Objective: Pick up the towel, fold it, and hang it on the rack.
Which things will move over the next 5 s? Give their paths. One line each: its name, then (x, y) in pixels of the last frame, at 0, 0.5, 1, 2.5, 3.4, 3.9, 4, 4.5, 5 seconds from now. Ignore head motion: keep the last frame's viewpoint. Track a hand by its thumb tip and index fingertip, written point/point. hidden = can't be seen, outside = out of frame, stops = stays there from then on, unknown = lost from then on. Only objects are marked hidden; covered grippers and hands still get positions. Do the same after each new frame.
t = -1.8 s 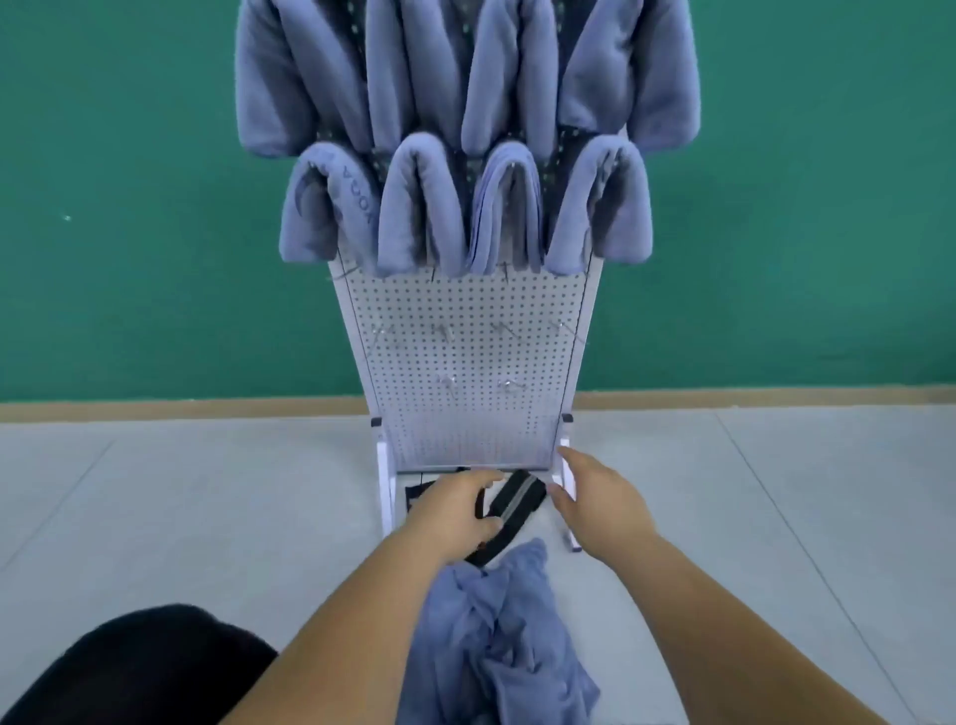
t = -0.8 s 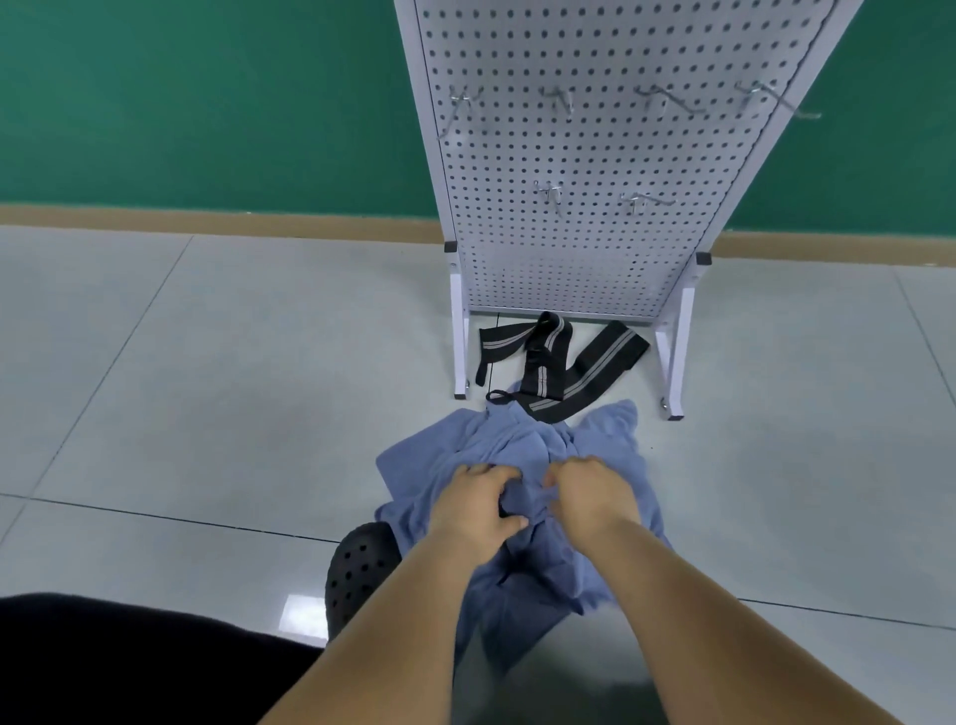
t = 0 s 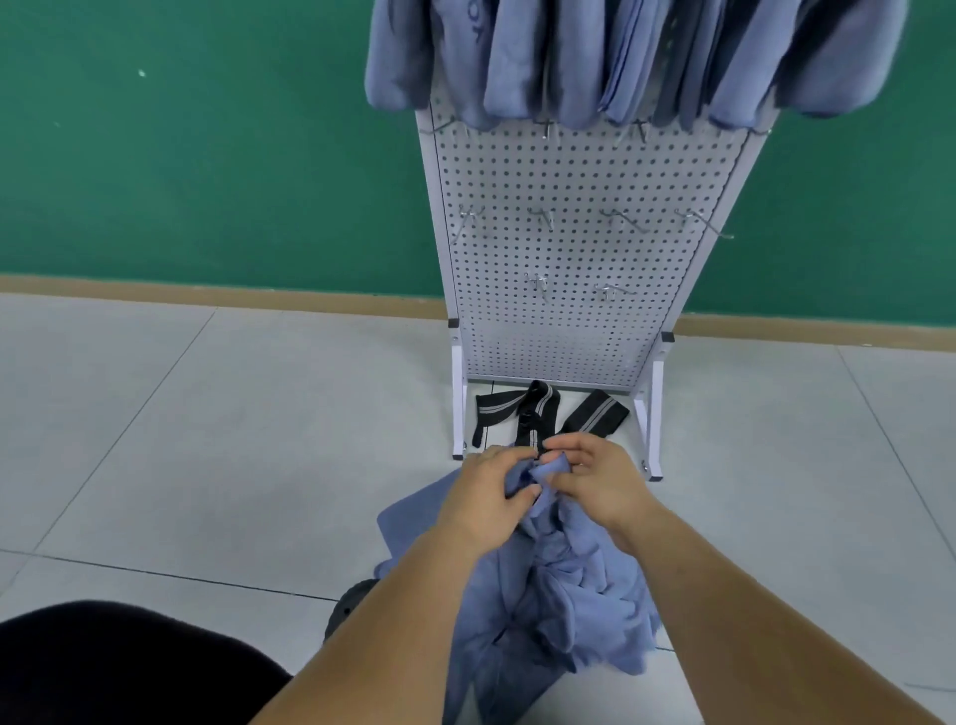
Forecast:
blue yoga towel: (515, 561) (525, 437) (558, 398) (550, 386) (562, 303) (561, 317) (575, 335) (534, 360) (563, 305)
left hand: (535, 487)/(536, 452) (542, 252)/(533, 266) (549, 249)/(549, 230) (557, 231)/(552, 231) (465, 149)/(465, 153) (465, 189)/(461, 184) (536, 227)/(535, 206) (558, 235)/(557, 243) (439, 191)/(440, 204)
right hand: (557, 486)/(549, 454) (588, 289)/(578, 280) (585, 261)/(582, 267) (580, 243)/(577, 257) (664, 249)/(649, 247) (651, 245)/(637, 241) (613, 248)/(612, 246) (590, 267)/(596, 268) (652, 258)/(662, 256)

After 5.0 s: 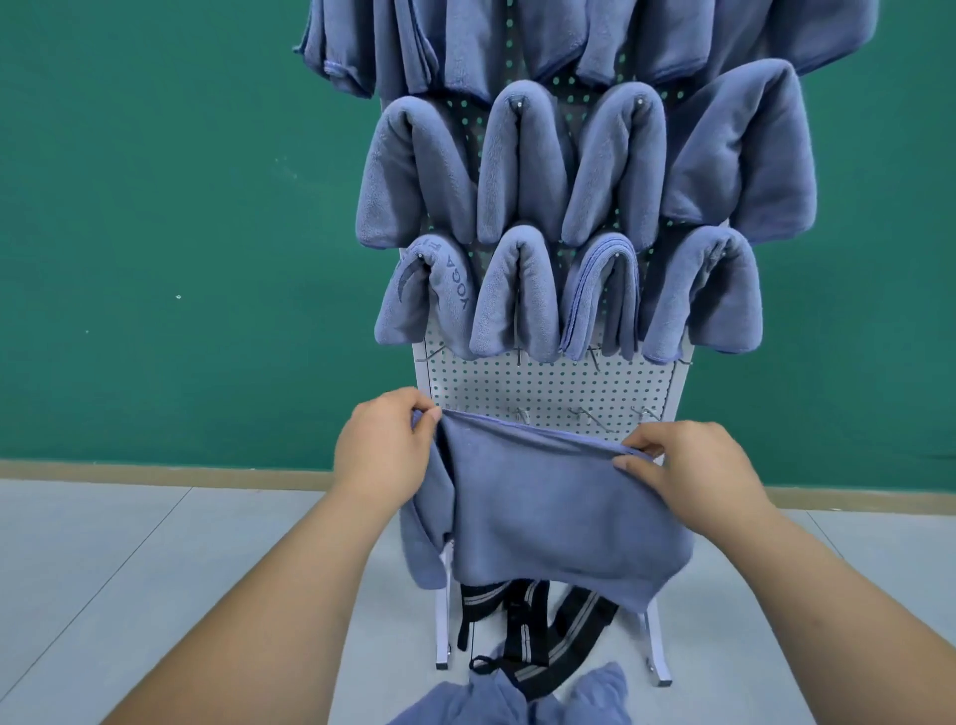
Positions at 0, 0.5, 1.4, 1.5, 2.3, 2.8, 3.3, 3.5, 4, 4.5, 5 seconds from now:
blue yoga towel: (545, 505) (533, 556) (520, 562) (547, 569) (538, 572) (539, 541) (511, 496) (529, 506) (511, 505) (541, 475) (563, 542)
left hand: (430, 407)/(431, 416) (443, 446)/(444, 446) (554, 487)/(548, 448) (546, 482)/(547, 451) (538, 470)/(541, 449) (455, 408)/(460, 411) (400, 410)/(409, 412) (411, 425)/(414, 424) (386, 417)/(391, 413) (408, 392)/(412, 397) (455, 426)/(451, 433)
right hand: (618, 459)/(626, 457) (596, 448)/(604, 448) (550, 456)/(570, 489) (551, 455)/(579, 493) (551, 469)/(564, 477) (599, 476)/(608, 475) (629, 462)/(640, 466) (642, 438)/(644, 435) (631, 454)/(645, 453) (666, 400)/(665, 409) (643, 416)/(644, 423)

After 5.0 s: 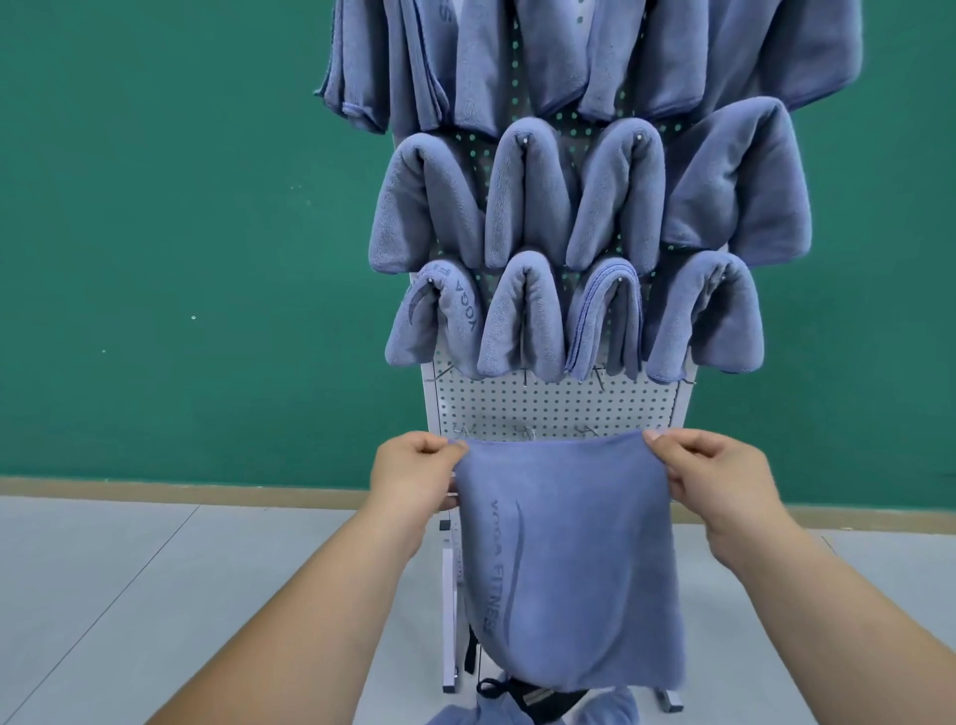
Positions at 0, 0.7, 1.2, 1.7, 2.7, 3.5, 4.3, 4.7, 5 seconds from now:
blue yoga towel: (571, 561) (551, 589) (564, 563) (530, 533) (558, 584) (521, 508) (541, 513) (540, 488) (550, 477)
left hand: (463, 445)/(460, 452) (545, 474)/(552, 479) (519, 473)/(533, 454) (488, 458)/(494, 452) (536, 508)/(541, 489) (452, 410)/(463, 401) (430, 465)/(403, 434) (445, 465)/(444, 437) (445, 463)/(452, 457)
right hand: (647, 435)/(649, 442) (561, 473)/(558, 468) (565, 473)/(567, 471) (603, 475)/(604, 474) (549, 503)/(557, 501) (594, 570)/(629, 551) (639, 464)/(655, 423) (626, 485)/(627, 446) (647, 475)/(633, 454)

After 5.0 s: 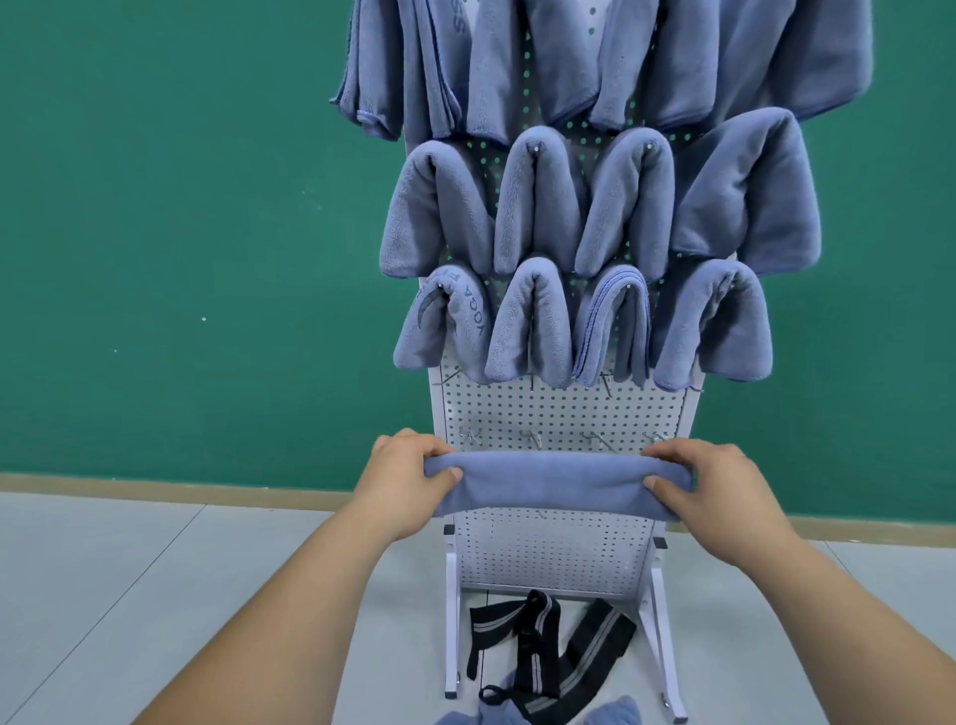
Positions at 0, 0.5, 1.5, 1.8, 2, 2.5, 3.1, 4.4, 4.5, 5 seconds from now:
blue yoga towel: (556, 483) (554, 481) (531, 483) (505, 481) (468, 451) (431, 379) (446, 388) (454, 410) stops
left hand: (451, 467)/(459, 461) (444, 448)/(444, 441) (517, 480)/(517, 468) (493, 477)/(491, 459) (453, 453)/(448, 428) (405, 387)/(401, 367) (415, 397)/(420, 382) outside outside outside
right hand: (653, 482)/(640, 461) (650, 480)/(649, 457) (546, 485)/(556, 451) (508, 482)/(519, 451) (480, 454)/(481, 430) (455, 397)/(452, 369) (469, 394)/(469, 370) outside outside outside

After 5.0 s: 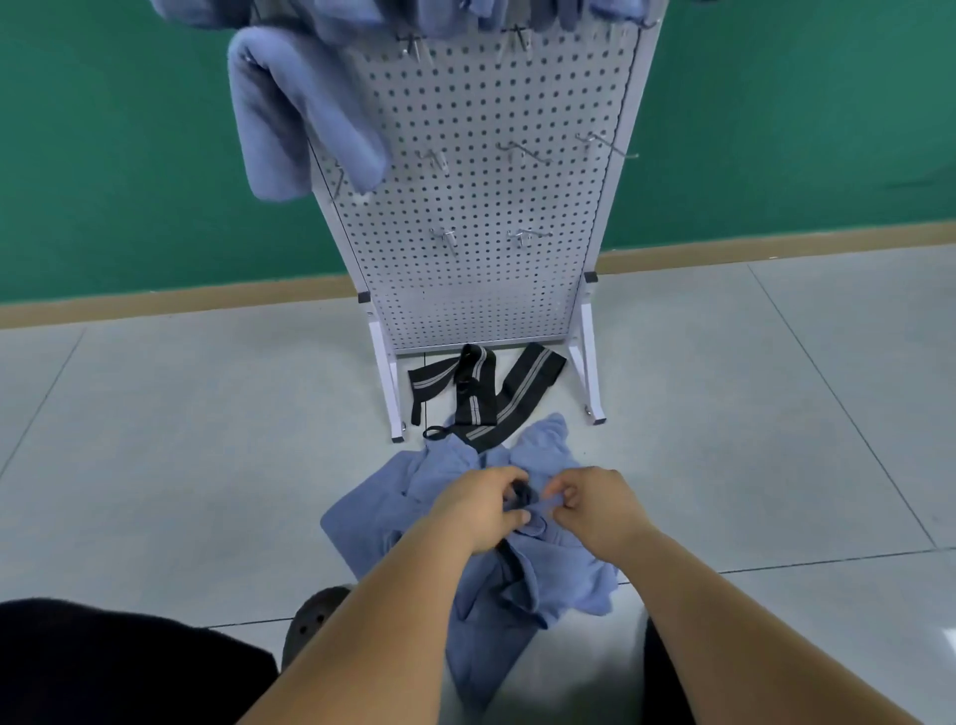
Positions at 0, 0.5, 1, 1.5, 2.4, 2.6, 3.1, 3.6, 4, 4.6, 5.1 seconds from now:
blue yoga towel: (550, 550) (562, 540) (531, 430) (486, 330) (481, 364) (484, 326) (500, 314) (501, 362) (452, 375) (503, 366) (489, 358)
left hand: (525, 515)/(525, 481) (524, 428)/(533, 436) (496, 233)/(491, 234) (341, 198)/(322, 211) (438, 207)/(432, 220) (362, 209)/(357, 220) (346, 257)/(348, 257) (456, 240)/(457, 210) (478, 253)/(488, 211) (485, 227)/(489, 187) (476, 205)/(488, 156)
right hand: (565, 512)/(551, 510) (572, 419)/(574, 423) (553, 251)/(562, 247) (639, 238)/(650, 248) (541, 253)/(557, 255) (602, 231)/(613, 239) (635, 214)/(649, 219) (519, 252)/(514, 231) (529, 269)/(490, 237) (501, 210)/(528, 241) (514, 226)/(523, 209)

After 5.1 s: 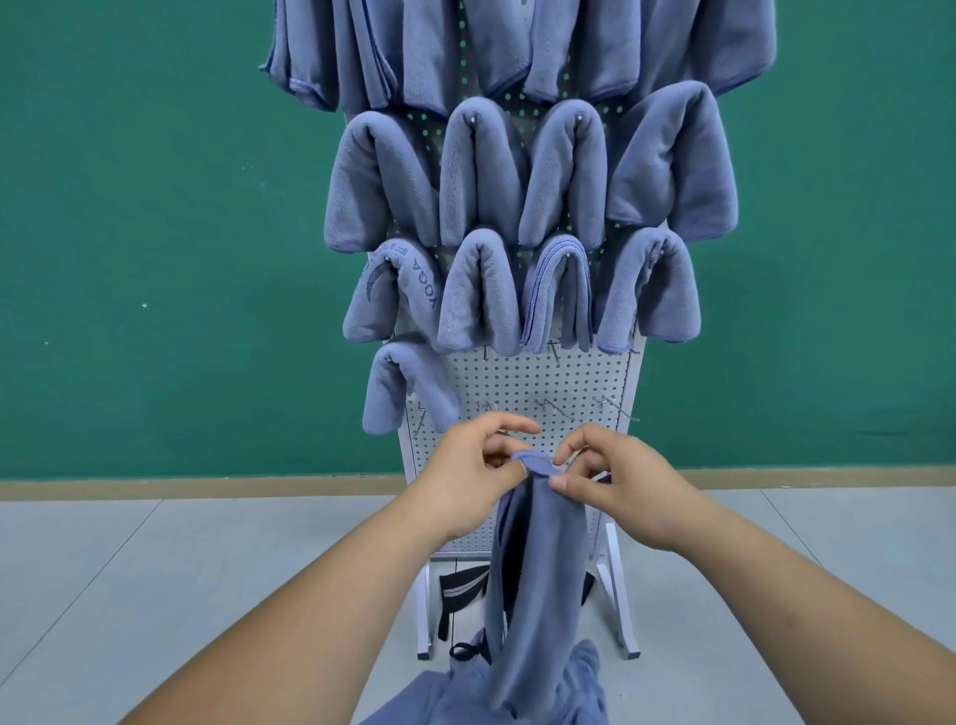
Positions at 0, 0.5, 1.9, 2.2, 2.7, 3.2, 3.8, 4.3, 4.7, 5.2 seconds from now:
blue yoga towel: (538, 583) (544, 586) (544, 538) (549, 531) (557, 482) (552, 560) (540, 582) (554, 559) (542, 554) (543, 549)
left hand: (527, 463)/(536, 433) (545, 477)/(536, 442) (417, 457)/(423, 456) (413, 452)/(427, 441) (407, 410)/(409, 414) (480, 454)/(472, 452) (534, 470)/(536, 470) (488, 487)/(508, 470) (490, 459)/(491, 458) (468, 468)/(474, 451)
right hand: (552, 479)/(559, 468) (546, 479)/(557, 489) (679, 474)/(682, 477) (678, 458)/(687, 454) (700, 408)/(699, 431) (619, 444)/(614, 453) (552, 468)/(542, 471) (564, 467)/(564, 468) (619, 478)/(624, 485) (612, 480)/(623, 483)

